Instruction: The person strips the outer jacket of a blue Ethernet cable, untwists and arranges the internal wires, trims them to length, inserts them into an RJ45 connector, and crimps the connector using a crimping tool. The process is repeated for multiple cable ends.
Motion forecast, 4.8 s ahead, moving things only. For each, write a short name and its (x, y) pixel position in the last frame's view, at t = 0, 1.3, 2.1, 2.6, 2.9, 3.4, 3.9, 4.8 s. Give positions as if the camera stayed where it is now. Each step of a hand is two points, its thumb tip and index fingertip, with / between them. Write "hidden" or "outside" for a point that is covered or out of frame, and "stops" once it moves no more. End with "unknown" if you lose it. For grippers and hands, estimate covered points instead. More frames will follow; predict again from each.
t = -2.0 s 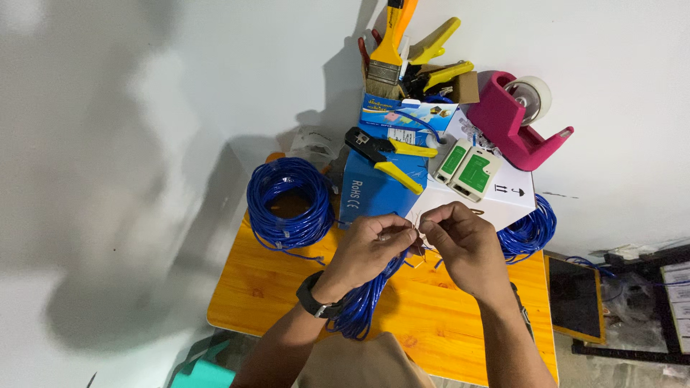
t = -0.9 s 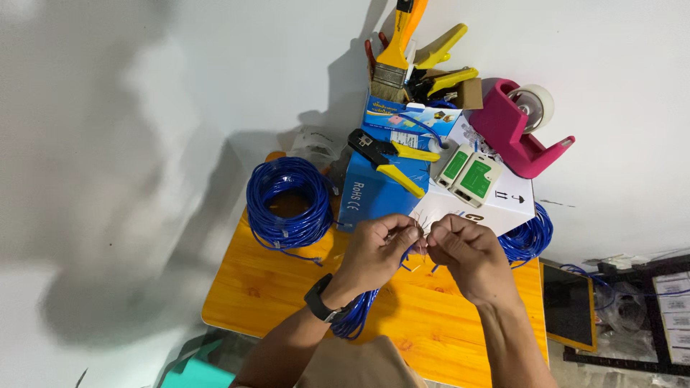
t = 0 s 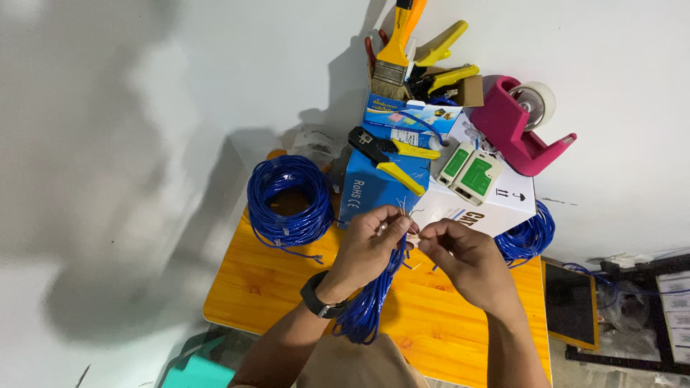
small blue Ethernet cable bundle: (367, 302) (362, 304) (363, 309) (361, 308) (351, 308) (361, 315) (350, 318) (427, 259)
left hand: (407, 222)/(414, 230) (404, 223)/(414, 229) (420, 237)/(423, 240) (409, 229)/(414, 232) (408, 226)/(413, 229) (415, 228)/(415, 232) (418, 225)/(410, 229) (430, 226)/(422, 231)
right hand: (422, 247)/(421, 240) (431, 236)/(425, 235) (442, 220)/(434, 225) (428, 231)/(424, 228) (431, 243)/(427, 253) (448, 224)/(443, 239) (414, 228)/(412, 224) (438, 211)/(436, 215)

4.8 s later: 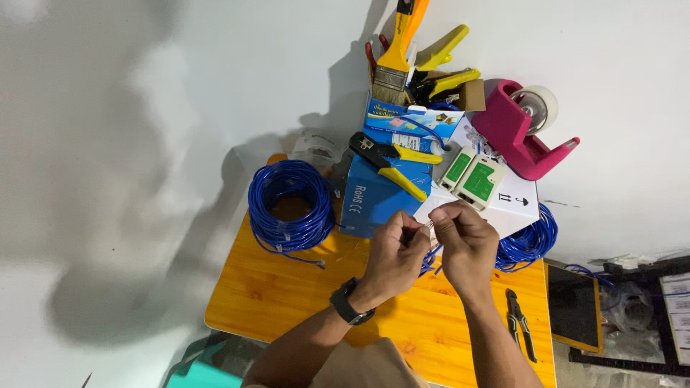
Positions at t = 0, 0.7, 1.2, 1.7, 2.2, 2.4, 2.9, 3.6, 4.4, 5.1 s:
small blue Ethernet cable bundle: (427, 262) (373, 279) (333, 292) (439, 270) (455, 278) (379, 303) (423, 261) (407, 234) (421, 230) (415, 236)
left hand: (429, 229)/(421, 233) (420, 221)/(413, 226) (429, 232)/(421, 238) (442, 235)/(437, 244) (455, 240)/(445, 247) (453, 245)/(440, 249) (426, 225)/(421, 234) (420, 195)/(418, 200) (438, 178)/(436, 185) (430, 177)/(428, 184)
right hand: (437, 213)/(435, 218) (423, 212)/(429, 213) (440, 209)/(438, 225) (457, 217)/(454, 229) (459, 236)/(464, 237) (458, 231)/(463, 235) (446, 204)/(442, 222) (471, 162)/(438, 182) (519, 127)/(459, 162) (469, 145)/(449, 164)

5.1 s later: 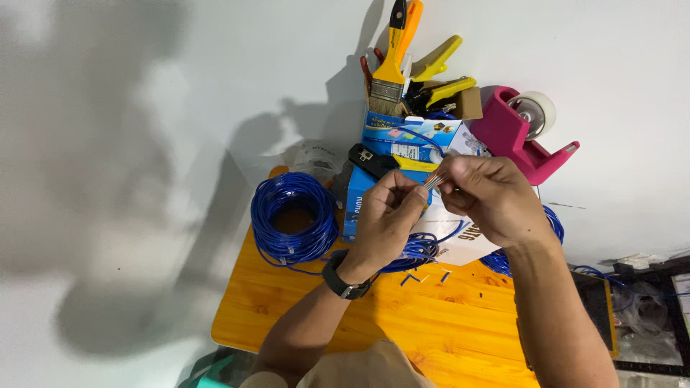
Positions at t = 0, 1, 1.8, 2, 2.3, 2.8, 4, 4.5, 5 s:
small blue Ethernet cable bundle: (412, 251) (417, 248) (411, 248) (410, 248) (394, 247) (363, 246) (393, 276) (394, 265) (391, 268)
black crimping tool with yellow handles: (386, 166) (386, 166) (386, 166) (386, 166) (386, 166) (384, 173) (424, 200) stops
left hand: (424, 191)/(422, 198) (426, 200)/(422, 209) (421, 202)/(418, 209) (418, 201)/(417, 208) (397, 202)/(397, 208) (368, 204)/(369, 212) (414, 216)/(415, 216) (414, 212)/(413, 216) (412, 212)/(409, 218)
right hand: (461, 159)/(442, 178) (437, 180)/(435, 191) (456, 164)/(438, 187) (449, 166)/(432, 189) (433, 159)/(419, 167) (386, 211)/(400, 158) (430, 238)/(428, 228) (428, 239)/(423, 234) (419, 238)/(416, 232)

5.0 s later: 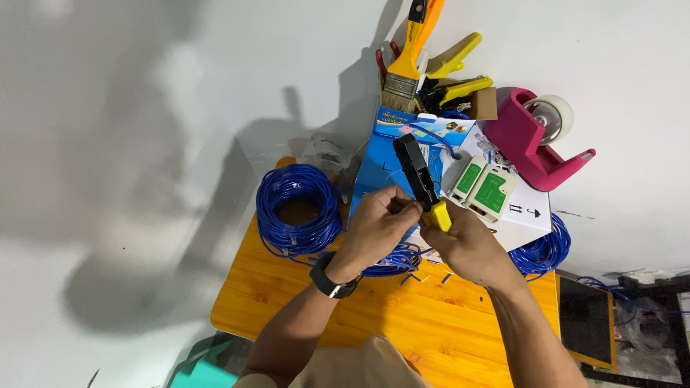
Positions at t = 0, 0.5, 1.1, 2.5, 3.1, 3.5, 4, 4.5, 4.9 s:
small blue Ethernet cable bundle: (395, 261) (397, 262) (395, 262) (395, 255) (434, 255) (449, 241) (448, 240) (462, 257) (468, 285)
black crimping tool with yellow handles: (428, 195) (429, 195) (425, 200) (405, 179) (404, 172) stops
clear RJ45 connector: hidden hidden hidden hidden hidden hidden hidden (501, 187) (511, 228)
left hand: (420, 206)/(417, 213) (415, 203)/(413, 214) (414, 212)/(415, 216) (400, 229)/(397, 234) (433, 232)/(429, 238) (445, 227)/(439, 232) (447, 224)/(443, 231) (463, 228)/(456, 235) (478, 249)/(475, 253)
right hand: (425, 234)/(423, 228) (424, 232)/(422, 229) (413, 227)/(421, 226) (396, 207)/(410, 165) (473, 162)/(474, 150) (473, 155)/(471, 142) (474, 150)/(474, 142) (505, 192)/(504, 176) (515, 239)/(511, 217)

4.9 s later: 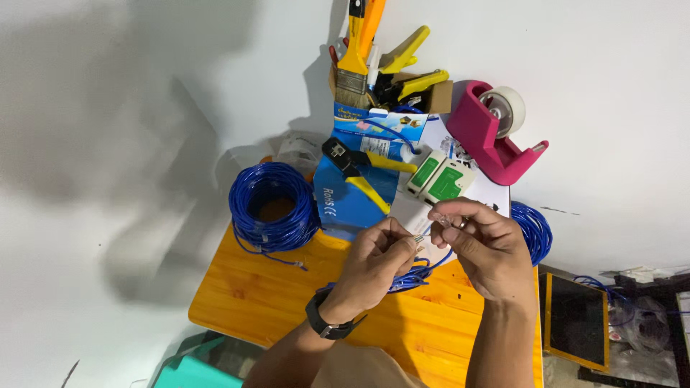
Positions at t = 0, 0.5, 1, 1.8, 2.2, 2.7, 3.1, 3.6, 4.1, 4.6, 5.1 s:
small blue Ethernet cable bundle: (402, 280) (393, 294) (391, 294) (388, 294) (387, 303) (382, 292) (387, 289) (362, 303) (360, 300) (371, 319) (365, 312)
clear RJ45 connector: (442, 221) (434, 239) (420, 247) (414, 260) (412, 264) (409, 261) (407, 253) (405, 229) (386, 213) (393, 225) (399, 237)
left hand: (413, 243)/(410, 248) (408, 252)/(405, 257) (407, 257)/(407, 262) (406, 266)/(400, 247) (405, 270)/(395, 251) (395, 266)/(383, 250) (390, 248)/(397, 244) (396, 219)/(414, 233) (373, 208)/(388, 211) (381, 223)/(397, 218) (385, 239)/(392, 227)
right hand: (446, 232)/(442, 210) (449, 238)/(440, 230) (433, 248)/(425, 237) (426, 260)/(416, 251) (424, 261)/(413, 254) (421, 261)/(410, 254) (417, 253)/(405, 241) (415, 238)/(405, 218) (400, 251)/(409, 242) (407, 261)/(396, 253) (406, 264)/(399, 253)

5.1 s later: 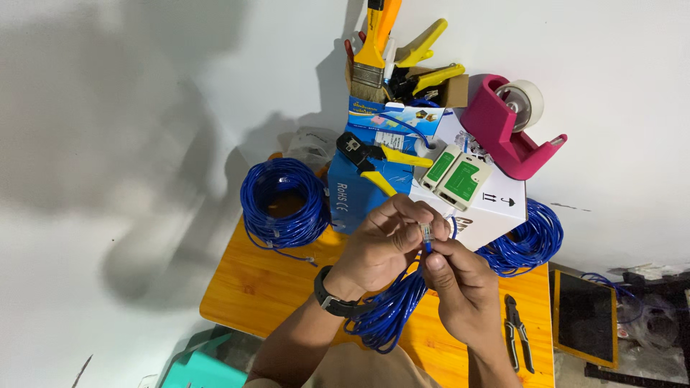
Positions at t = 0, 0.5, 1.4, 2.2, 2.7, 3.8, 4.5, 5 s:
small blue Ethernet cable bundle: (392, 308) (393, 310) (404, 309) (403, 308) (400, 308) (350, 295) (383, 320) (389, 317)
clear RJ45 connector: (426, 232) (425, 230) (435, 237) (441, 242) (437, 234) (370, 242) (396, 235) (407, 226)
left hand: (414, 234)/(421, 221) (413, 232)/(421, 220) (426, 235)/(430, 226) (439, 241)/(438, 230) (434, 228)/(437, 214) (367, 243)/(368, 227) (365, 249)/(386, 237) (394, 246)/(405, 232)
right hand: (432, 259)/(423, 248) (433, 258)/(422, 246) (441, 257)/(430, 258) (452, 252)/(439, 268) (446, 248)/(432, 253) (389, 254)/(382, 248) (412, 255)/(403, 241) (432, 253)/(420, 238)

